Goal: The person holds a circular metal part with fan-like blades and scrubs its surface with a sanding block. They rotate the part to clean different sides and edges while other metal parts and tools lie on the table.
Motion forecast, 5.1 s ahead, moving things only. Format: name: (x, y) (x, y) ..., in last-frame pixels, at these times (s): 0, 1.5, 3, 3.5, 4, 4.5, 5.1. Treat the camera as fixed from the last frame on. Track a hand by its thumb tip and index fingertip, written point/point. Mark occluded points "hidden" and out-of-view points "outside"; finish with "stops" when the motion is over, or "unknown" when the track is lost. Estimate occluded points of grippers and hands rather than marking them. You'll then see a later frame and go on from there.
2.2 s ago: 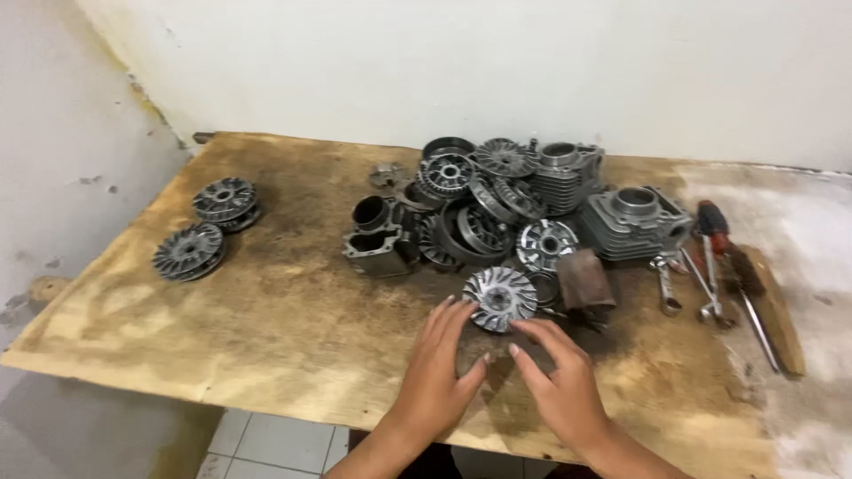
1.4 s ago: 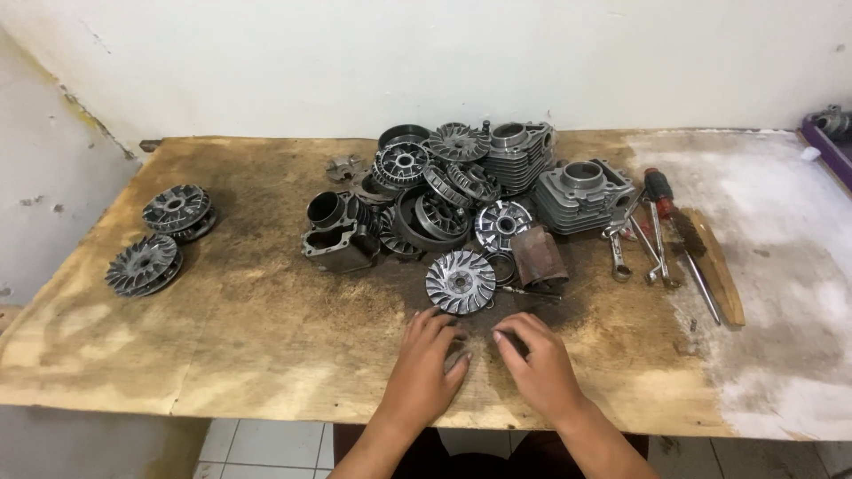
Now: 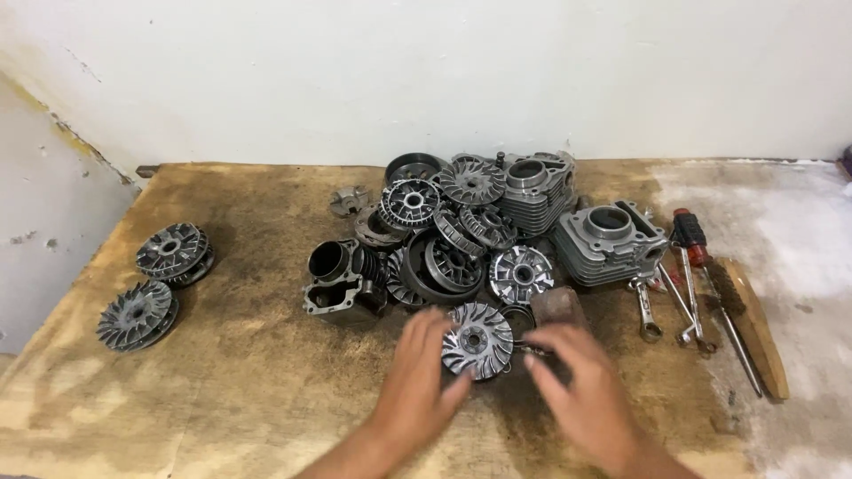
round ribbed metal pulley: (489, 224) (500, 258) (473, 318) (463, 345) stops
brown folded sandpaper block: (559, 313) (559, 313) (559, 313) (559, 313) (575, 360) (562, 344) (536, 338)
left hand: (472, 371)/(458, 320) (501, 290)/(478, 243) (399, 292)/(471, 280) (410, 322)/(470, 308) (411, 328)/(464, 310) (415, 331)/(472, 314) (420, 329)/(467, 318)
right hand: (533, 364)/(526, 337) (524, 284)/(526, 265) (517, 348)/(508, 327) (540, 350)/(542, 310) (573, 382)/(598, 382) (548, 371)/(551, 357) (513, 370)/(506, 340)

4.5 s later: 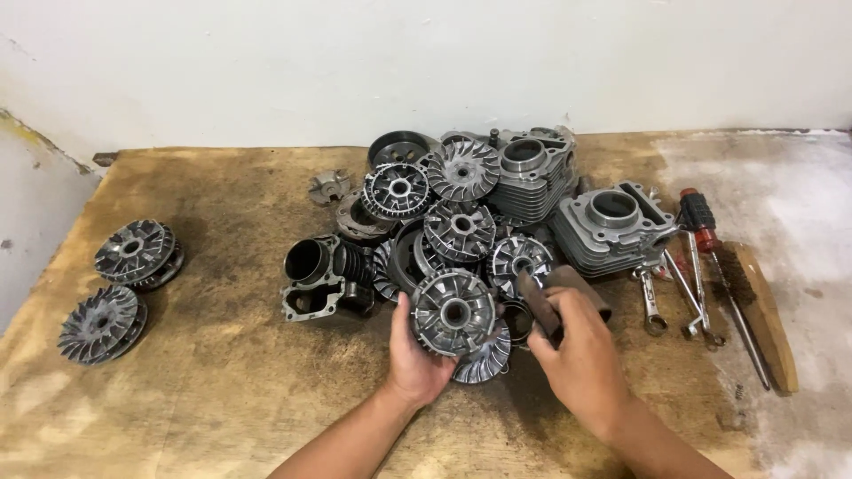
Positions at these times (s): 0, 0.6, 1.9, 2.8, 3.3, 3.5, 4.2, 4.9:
round ribbed metal pulley: (453, 311) (453, 310) (447, 319) (444, 320) stops
brown folded sandpaper block: (559, 299) (534, 296) (532, 333) (549, 313) (534, 322) (526, 326) (533, 306) (535, 305)
left hand: (401, 295)/(460, 274) (406, 293)/(454, 280) (397, 296)/(455, 285) (393, 299)/(449, 285) (389, 296)/(443, 285) (388, 300)/(440, 289) (390, 298)/(443, 288) (391, 295)/(452, 285)
right hand: (537, 328)/(541, 314) (503, 329)/(495, 300) (475, 368)/(466, 339) (510, 337)/(473, 348) (486, 353)/(464, 349) (476, 358)/(454, 367) (510, 340)/(467, 346) (502, 338)/(468, 348)

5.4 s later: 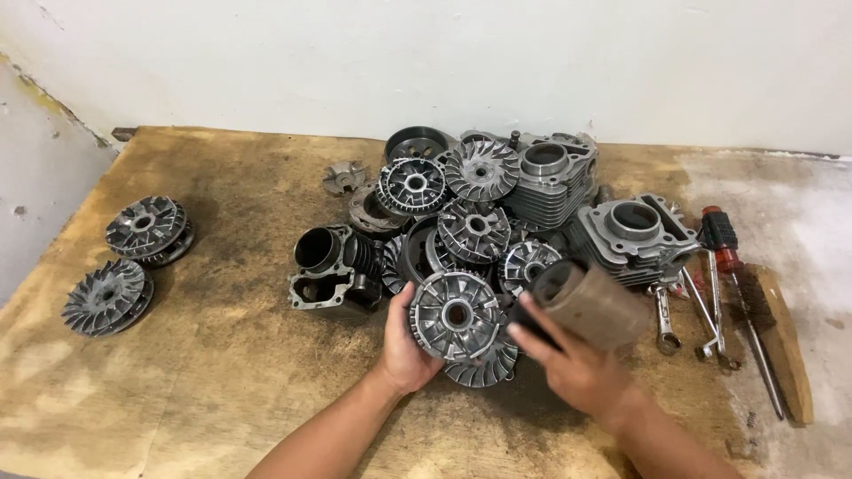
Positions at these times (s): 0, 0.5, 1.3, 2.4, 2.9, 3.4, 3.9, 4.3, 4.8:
round ribbed metal pulley: (455, 315) (460, 318) (460, 319) (460, 295) (474, 286) (475, 288) (470, 291) stops
brown folded sandpaper block: (582, 306) (544, 334) (558, 302) (548, 280) (553, 290) (566, 280) (542, 309) (537, 307) (568, 275)
left hand: (406, 287)/(460, 282) (417, 285)/(476, 288) (415, 282)/(477, 290) (401, 270)/(470, 258) (428, 271)/(478, 257) (432, 276)/(477, 262) (428, 273)/(472, 259) (423, 269)/(469, 257) (415, 268)/(473, 257)
right hand: (544, 330)/(512, 325) (490, 366)/(486, 332) (523, 340)/(495, 332) (523, 330)/(486, 311) (532, 336)/(498, 316) (537, 317)/(502, 308) (521, 346)/(487, 336) (506, 341)/(481, 337) (527, 327)/(498, 315)

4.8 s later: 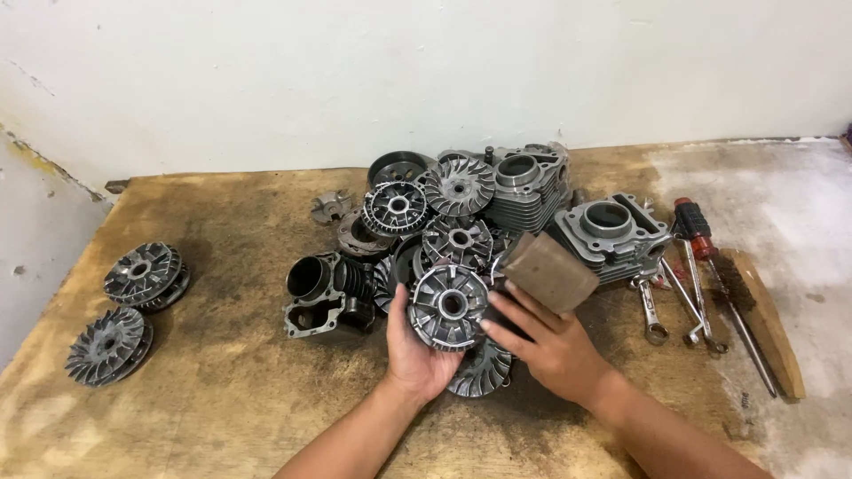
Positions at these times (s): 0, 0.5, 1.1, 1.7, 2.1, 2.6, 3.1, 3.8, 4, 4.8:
brown folded sandpaper block: (546, 277) (538, 308) (553, 308) (544, 308) (532, 318) (542, 305) (534, 313) (521, 328) (539, 297) (532, 305)
left hand: (399, 286)/(454, 269) (404, 290)/(452, 272) (408, 295)/(458, 279) (411, 296)/(456, 281) (406, 294)/(451, 278) (406, 296)/(447, 274) (413, 302)/(445, 289) stops
right hand: (514, 332)/(483, 323) (496, 351)/(470, 347) (509, 337)/(479, 338) (504, 332)/(475, 337) (476, 357)/(468, 323) (500, 331)/(471, 333) (492, 347)/(465, 354) (466, 373)/(458, 341) (508, 337)/(470, 341) (496, 341)/(461, 349)

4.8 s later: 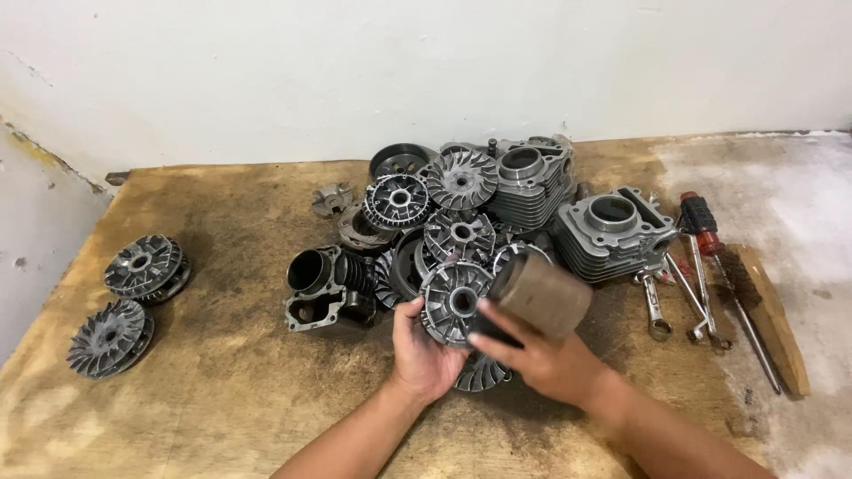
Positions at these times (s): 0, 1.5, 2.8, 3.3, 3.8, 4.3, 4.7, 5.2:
brown folded sandpaper block: (537, 299) (530, 307) (543, 286) (530, 313) (543, 284) (511, 319) (512, 330) (527, 297)
left hand: (417, 299)/(453, 285) (409, 292)/(450, 278) (419, 292)/(455, 277) (419, 294)/(461, 282) (413, 290)/(454, 271) (414, 293)/(461, 277) (423, 294)/(465, 299) (427, 294)/(468, 277)
right hand: (499, 336)/(464, 343) (506, 346)/(464, 356) (513, 328)/(475, 333) (493, 347)/(463, 352) (515, 327)/(475, 325) (496, 368)/(456, 376) (487, 361)/(449, 377) (502, 345)/(462, 345)

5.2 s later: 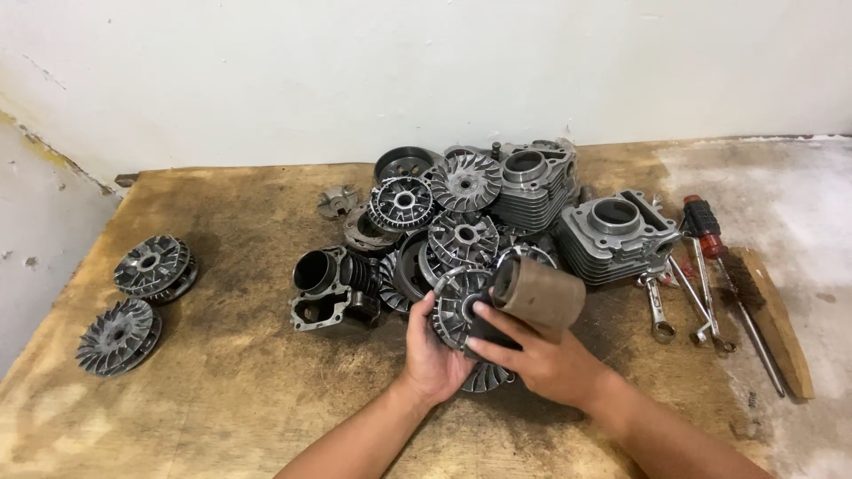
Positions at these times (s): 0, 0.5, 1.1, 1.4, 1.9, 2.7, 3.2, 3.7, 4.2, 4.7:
round ribbed metal pulley: (469, 309) (473, 309) (473, 311) (470, 309) (472, 306) (478, 314) (480, 319) stops
brown folded sandpaper block: (532, 298) (510, 328) (537, 305) (535, 301) (563, 292) (540, 292) (536, 299) (524, 308) (534, 296) (514, 292)
left hand: (432, 295)/(473, 278) (434, 294)/(475, 324) (430, 297)/(467, 276) (432, 295)/(468, 284) (432, 292)/(468, 275) (441, 303)/(476, 295) (449, 304)/(487, 299) (453, 306)/(502, 295) (452, 306)/(489, 300) (450, 304)/(490, 298)
right hand: (507, 346)/(468, 345) (495, 374)/(460, 371) (504, 345)/(461, 350) (515, 340)/(465, 341) (525, 327)/(489, 321) (514, 333)/(471, 341) (510, 333)/(478, 333) (506, 347)/(475, 349) (517, 336)/(483, 328) (506, 361)/(474, 339)

